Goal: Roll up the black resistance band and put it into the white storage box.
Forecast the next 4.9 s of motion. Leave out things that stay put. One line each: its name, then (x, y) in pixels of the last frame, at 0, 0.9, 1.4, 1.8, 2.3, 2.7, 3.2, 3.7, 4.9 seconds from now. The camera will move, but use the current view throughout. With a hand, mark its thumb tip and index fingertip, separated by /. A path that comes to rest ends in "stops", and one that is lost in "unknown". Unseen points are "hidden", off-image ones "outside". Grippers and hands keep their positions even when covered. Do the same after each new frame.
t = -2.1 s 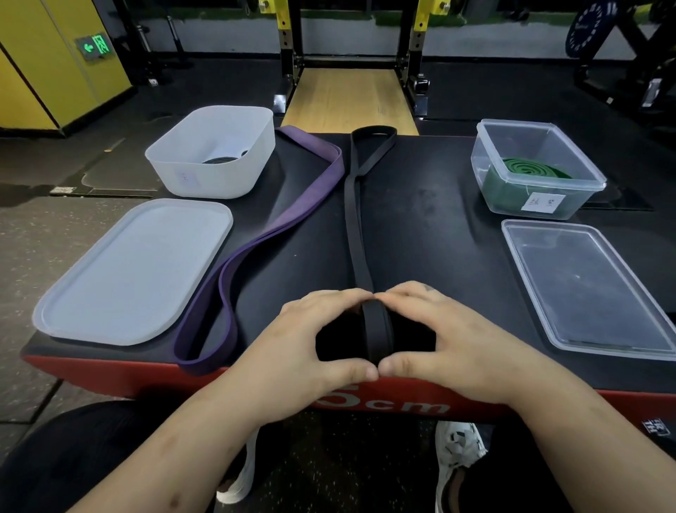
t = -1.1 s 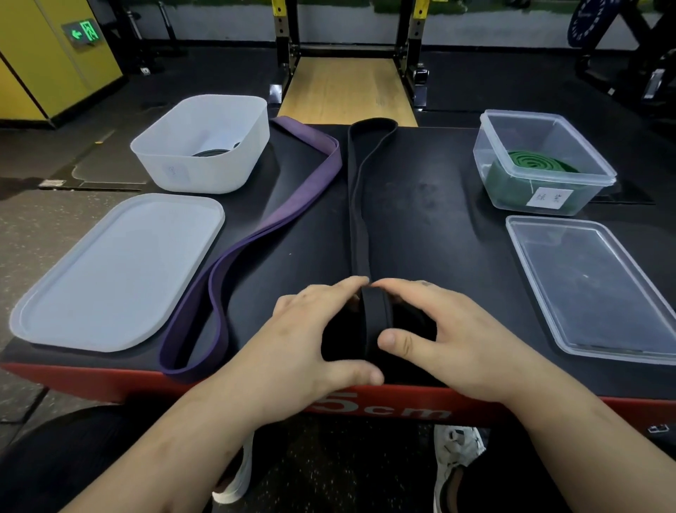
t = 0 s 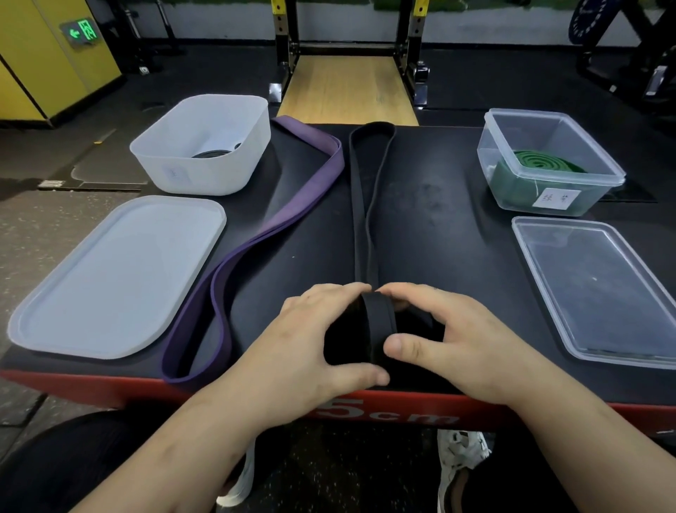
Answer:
black resistance band: (377, 307) (381, 304) (383, 324) (374, 303) (372, 301) (379, 305) (372, 300) (373, 302) (367, 302)
left hand: (387, 379)/(382, 292) (392, 381)/(385, 282) (378, 397)/(383, 305) (388, 374)/(379, 286) (387, 373)/(385, 280) (392, 377)/(391, 289) (389, 364)/(372, 275) (385, 378)/(378, 279) (369, 353)/(359, 259)
right hand: (378, 345)/(368, 297) (383, 331)/(371, 291) (385, 319)/(361, 296) (395, 328)/(363, 279) (380, 347)/(367, 288) (378, 347)/(366, 291) (369, 355)/(359, 281) (369, 346)/(357, 285) (379, 348)/(360, 281)

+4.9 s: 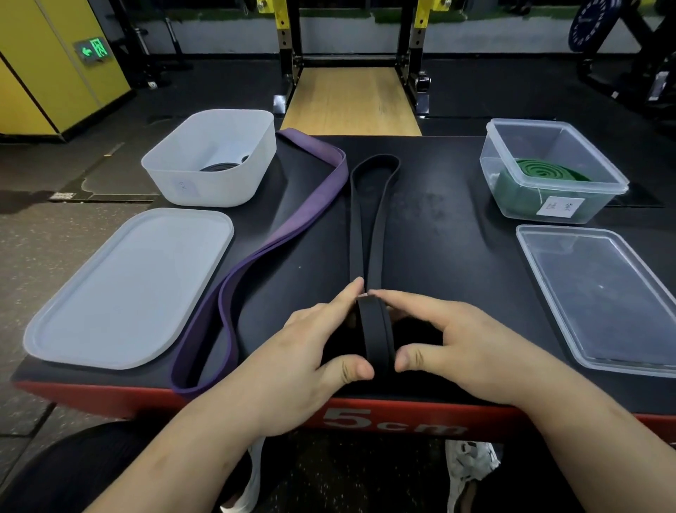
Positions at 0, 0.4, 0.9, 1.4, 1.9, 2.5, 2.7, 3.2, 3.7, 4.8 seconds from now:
left hand: (376, 364)/(364, 270) (381, 385)/(383, 290) (388, 399)/(376, 289) (386, 394)/(379, 288) (388, 397)/(379, 308) (385, 398)/(372, 291) (382, 399)/(372, 296) (386, 397)/(370, 295) (386, 390)/(370, 293) (376, 382)/(373, 292)
right hand: (385, 359)/(366, 292) (378, 387)/(366, 293) (375, 365)/(365, 297) (375, 348)/(361, 297) (383, 226)/(384, 208) (372, 222)/(367, 224) (353, 219)/(350, 220) (349, 226)/(331, 218) (340, 228)/(333, 191) (386, 379)/(359, 296)

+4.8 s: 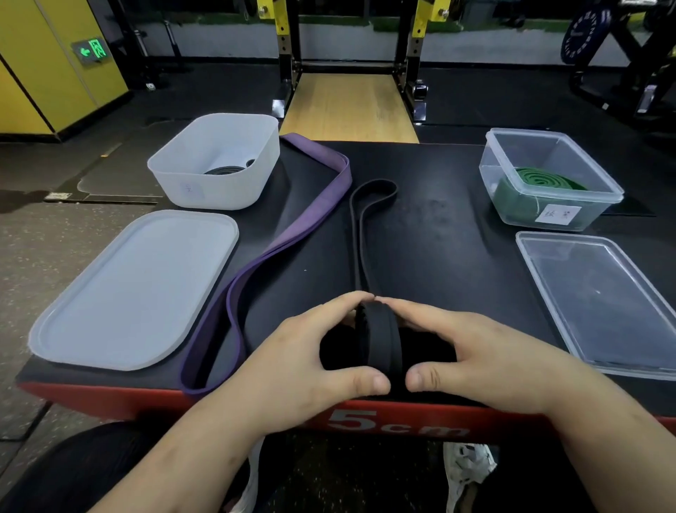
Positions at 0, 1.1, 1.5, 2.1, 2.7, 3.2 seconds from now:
black resistance band: (379, 320) (381, 329) (381, 331) (379, 334) (367, 338) (375, 337)
left hand: (387, 383)/(383, 296) (392, 402)/(377, 292) (394, 405)/(384, 300) (388, 407)/(385, 317) (388, 415)/(377, 317) (392, 420)/(373, 312)
right hand: (396, 381)/(368, 299) (385, 383)/(376, 308) (392, 394)/(376, 303) (400, 349)/(376, 313) (371, 322)/(369, 304) (370, 325)/(355, 316)

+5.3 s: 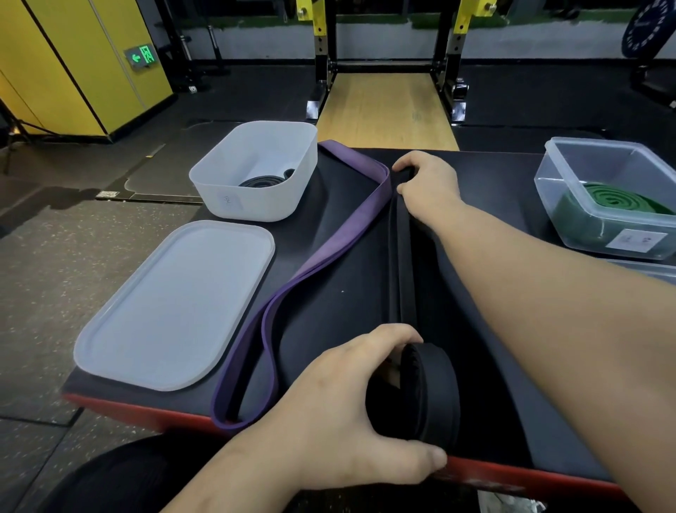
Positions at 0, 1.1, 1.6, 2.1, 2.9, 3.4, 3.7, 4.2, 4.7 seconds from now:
black resistance band: (428, 368) (457, 330) (453, 318) (452, 330) (438, 335) (433, 339) (427, 337) (435, 340) (443, 339)
left hand: (449, 462)/(440, 355) (472, 399)/(463, 305) (470, 395)/(455, 301) (466, 403)/(455, 310) (456, 414)/(446, 321) (452, 420)/(437, 326) (448, 418)/(432, 326) (450, 421)/(446, 327) (448, 410)/(458, 314)
right hand: (410, 187)/(392, 168) (425, 177)/(428, 179) (430, 249)/(426, 234) (467, 336)/(434, 303) (450, 336)/(439, 321) (446, 326)/(436, 326) (435, 332)/(417, 324) (443, 332)/(425, 326) (429, 303)/(413, 285)

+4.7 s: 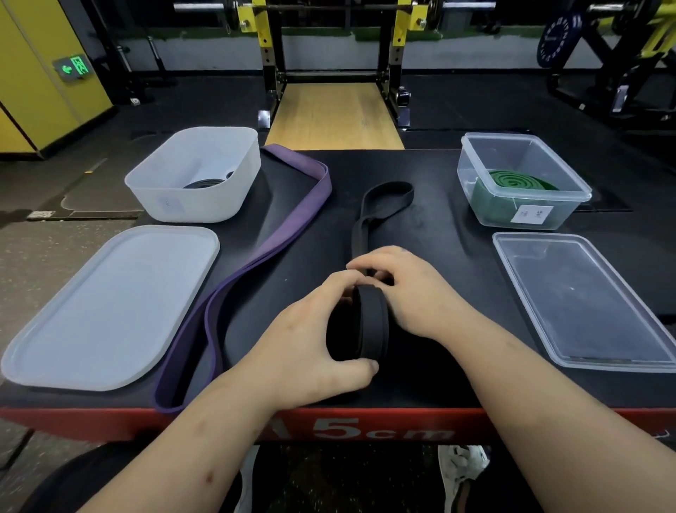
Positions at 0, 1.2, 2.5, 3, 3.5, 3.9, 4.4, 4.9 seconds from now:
black resistance band: (371, 307) (372, 299) (376, 279) (371, 279) (366, 287) (371, 289) (368, 292) (357, 288)
left hand: (374, 364)/(375, 280) (375, 348)/(368, 279) (378, 336)/(369, 256) (379, 333)/(378, 265) (382, 351)/(382, 278) (385, 358)/(382, 280) (383, 366)/(373, 270) (375, 350)/(369, 278)
right hand: (361, 280)/(346, 265) (365, 209)/(366, 189) (366, 331)/(362, 261) (363, 324)/(359, 260) (369, 313)/(355, 264) (371, 334)/(362, 274) (368, 326)/(354, 277) (354, 325)/(344, 278)

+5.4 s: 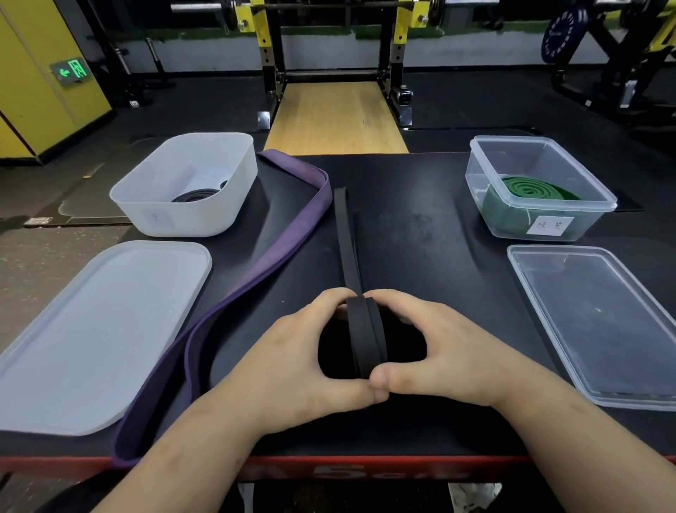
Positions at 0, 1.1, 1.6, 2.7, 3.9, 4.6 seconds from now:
black resistance band: (364, 322) (369, 322) (364, 321) (371, 324) (372, 327) (378, 333)
right hand: (368, 375)/(353, 306) (371, 368)/(357, 303) (367, 381)/(353, 298) (374, 369)/(356, 295) (367, 396)/(353, 304) (376, 374)/(361, 293)

